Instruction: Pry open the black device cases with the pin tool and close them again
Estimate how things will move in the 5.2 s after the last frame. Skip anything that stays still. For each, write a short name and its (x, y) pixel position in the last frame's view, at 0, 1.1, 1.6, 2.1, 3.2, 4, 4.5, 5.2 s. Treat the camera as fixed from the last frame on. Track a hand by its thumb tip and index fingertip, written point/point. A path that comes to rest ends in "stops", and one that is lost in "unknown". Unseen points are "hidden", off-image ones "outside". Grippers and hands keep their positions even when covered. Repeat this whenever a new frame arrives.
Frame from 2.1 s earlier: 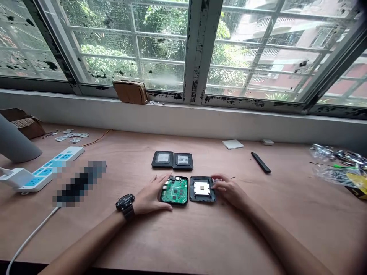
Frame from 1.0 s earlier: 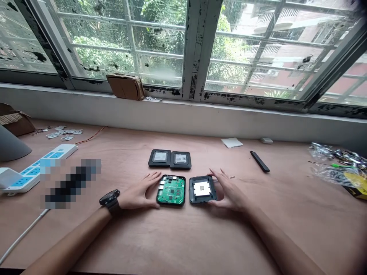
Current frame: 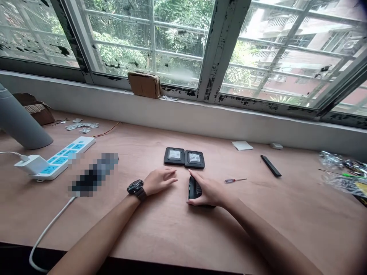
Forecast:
black device case: (194, 199) (194, 199) (194, 200) (201, 197) (202, 197) stops
black case lid with label: (196, 189) (195, 191) (196, 192) (201, 191) (203, 192) stops
red-handled pin tool: (234, 180) (234, 180) (234, 180) (234, 180) (234, 180) (218, 176) (215, 177) (202, 173)
left hand: (178, 180)/(178, 175) (177, 180)/(179, 174) (177, 180)/(178, 174) (194, 210)/(199, 201) (185, 200)/(195, 198) (195, 212)/(196, 180) (189, 201)/(191, 175) (177, 178)/(178, 174)
right hand: (190, 204)/(188, 169) (188, 210)/(186, 175) (192, 213)/(188, 174) (206, 214)/(207, 180) (216, 193)/(210, 179) (228, 171)/(222, 167) (222, 173)/(214, 169) (205, 167)/(202, 168)

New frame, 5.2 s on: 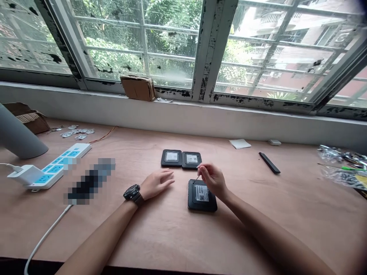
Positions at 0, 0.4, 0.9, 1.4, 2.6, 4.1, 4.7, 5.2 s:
black device case: (202, 199) (202, 199) (203, 198) (204, 199) (159, 157) (177, 157) stops
black case lid with label: (202, 194) (202, 194) (203, 194) (204, 195) (159, 154) (177, 154) stops
black device case: (192, 162) (192, 162) (192, 162) (192, 162) (199, 169) (203, 189) (205, 195) (205, 196)
black case lid with label: (192, 159) (192, 159) (192, 159) (192, 159) (199, 165) (202, 185) (205, 190) (204, 191)
black device case: (171, 158) (171, 158) (171, 158) (171, 158) (177, 158) (196, 158) stops
red-handled pin tool: (200, 174) (196, 174) (239, 163) (230, 180) (235, 180) (228, 184) (234, 174) (215, 175)
left hand: (174, 181)/(175, 176) (174, 181)/(175, 177) (184, 194)/(195, 183) (215, 222)/(218, 197) (170, 166)/(171, 154) (200, 200)/(197, 176) (197, 198)/(196, 177) (194, 200)/(195, 177)
right hand: (201, 168)/(198, 169) (199, 169)/(193, 170) (233, 165)/(238, 165) (225, 181)/(225, 181) (201, 184)/(199, 170) (231, 185)/(227, 185) (239, 168)/(233, 165) (220, 170)/(216, 169)

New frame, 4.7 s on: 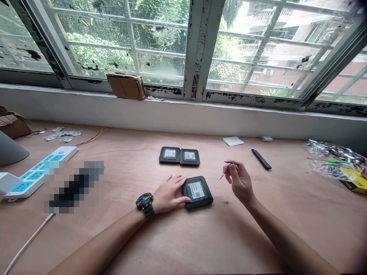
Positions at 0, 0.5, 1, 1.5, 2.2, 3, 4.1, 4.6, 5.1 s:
red-handled pin tool: (225, 173) (206, 175) (205, 171) (208, 172) (192, 175) (200, 171) (225, 176) stops
left hand: (189, 199)/(189, 177) (187, 201)/(188, 177) (192, 214)/(191, 179) (187, 213)/(189, 177) unknown
right hand: (230, 167)/(224, 164) (211, 170)/(207, 168) (209, 167)/(202, 160) (213, 166)/(209, 165) (197, 169)/(193, 170) (205, 164)/(202, 164) (199, 185)/(204, 182) (189, 188)/(201, 180) (189, 187)/(203, 182)

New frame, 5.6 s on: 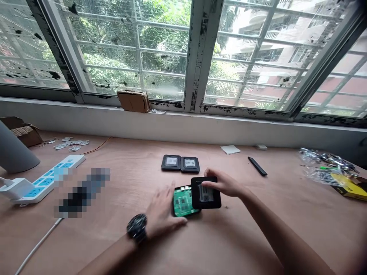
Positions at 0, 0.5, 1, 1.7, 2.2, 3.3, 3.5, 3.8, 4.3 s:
black device case: (186, 202) (172, 207) (185, 194) (186, 195) (186, 195) (186, 195) (184, 203) stops
black case lid with label: (206, 192) (207, 195) (207, 198) (207, 198) (207, 198) (193, 198) (190, 199) stops
left hand: (187, 223)/(178, 182) (171, 226)/(171, 187) (183, 217)/(177, 179) unknown
right hand: (204, 184)/(208, 182) (225, 190)/(216, 194) (224, 196)/(218, 199) (225, 214)/(218, 185) (219, 218)/(214, 182) (187, 215)/(183, 183) (183, 216)/(181, 185) (183, 218)/(181, 187) (182, 219)/(180, 187)

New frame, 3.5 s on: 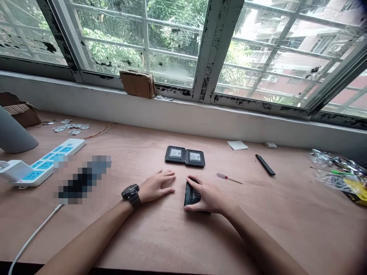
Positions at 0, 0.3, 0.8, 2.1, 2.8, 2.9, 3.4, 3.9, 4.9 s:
red-handled pin tool: (228, 178) (228, 178) (228, 178) (228, 178) (228, 178) (226, 178) (216, 176) (210, 179) (194, 175)
left hand: (175, 192)/(178, 177) (175, 192)/(178, 177) (175, 192)/(178, 177) (183, 212)/(201, 208) (180, 201)/(187, 193) (183, 203)/(185, 186) (190, 210)/(190, 182) (184, 199)/(184, 178) (170, 181)/(170, 173)
right hand: (187, 212)/(185, 179) (186, 214)/(184, 181) (185, 214)/(184, 181) (199, 214)/(204, 183) (218, 182)/(213, 173) (220, 176)/(217, 171) (222, 169)/(219, 165) (214, 175)/(210, 169) (198, 169)/(192, 169)

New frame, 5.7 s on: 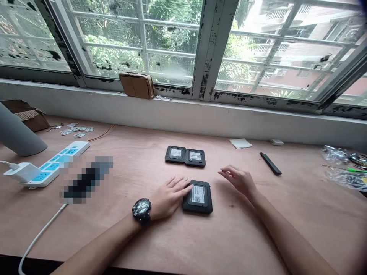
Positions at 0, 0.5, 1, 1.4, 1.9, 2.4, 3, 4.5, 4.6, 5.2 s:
black device case: (175, 156) (175, 156) (175, 156) (175, 156) (178, 157) (185, 159) (165, 157) stops
black case lid with label: (175, 153) (175, 153) (175, 153) (175, 153) (178, 154) (186, 157) (166, 154) stops
black device case: (197, 199) (190, 197) (165, 186) (149, 155) (160, 153) (165, 157) (165, 159) hidden hidden hidden
black case lid with label: (197, 195) (190, 193) (165, 182) (149, 153) (160, 151) (165, 155) (165, 155) hidden hidden hidden
black device case: (196, 157) (196, 157) (196, 157) (196, 157) (198, 157) (205, 159) (206, 161) (198, 196) stops
red-handled pin tool: (226, 173) (221, 178) (223, 177) (223, 178) (222, 176) (222, 177) (232, 168) (227, 169) (227, 169) (217, 178)
left hand: (179, 197)/(193, 187) (190, 218)/(198, 199) (170, 199)/(176, 183) (157, 165)/(157, 153) (168, 162)/(171, 153) (174, 166)/(177, 157) (206, 169)/(205, 159) (190, 201)/(192, 182) (192, 203)/(195, 183) (192, 204)/(194, 183)
right hand: (221, 172)/(221, 173) (213, 179)/(212, 179) (215, 180)/(214, 181) (215, 179)/(214, 180) (215, 179)/(214, 180) (215, 179)/(215, 180) (226, 167)/(225, 166) (223, 169)/(222, 168) (226, 170)/(225, 168) (220, 178)/(220, 177)

